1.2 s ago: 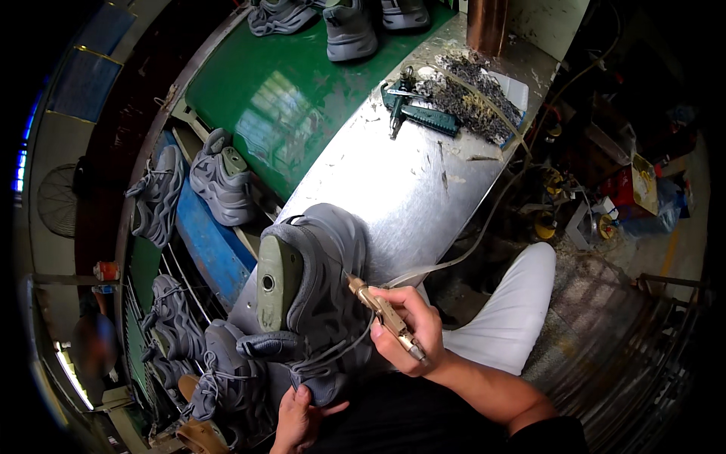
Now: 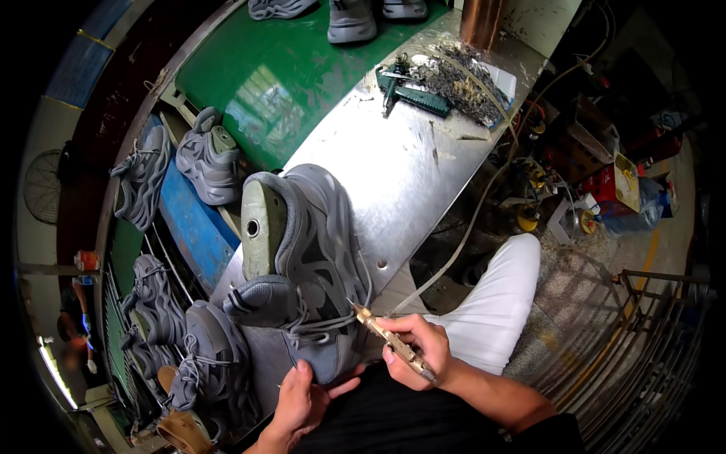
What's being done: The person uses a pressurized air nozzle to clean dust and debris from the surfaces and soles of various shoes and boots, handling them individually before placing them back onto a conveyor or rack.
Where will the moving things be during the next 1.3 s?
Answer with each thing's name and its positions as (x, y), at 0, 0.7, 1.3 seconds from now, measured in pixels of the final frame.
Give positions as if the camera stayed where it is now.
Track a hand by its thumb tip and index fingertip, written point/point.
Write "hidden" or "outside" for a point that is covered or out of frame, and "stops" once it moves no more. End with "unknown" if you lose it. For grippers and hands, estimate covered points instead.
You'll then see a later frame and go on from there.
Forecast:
brass air nozzle with hose: (392, 340) (399, 299) (437, 353)
left hand: (301, 357)/(337, 346) (314, 350)/(360, 344) (337, 346)/(391, 346)
right hand: (389, 350)/(382, 321) (389, 310)/(377, 279) (425, 367)/(419, 332)

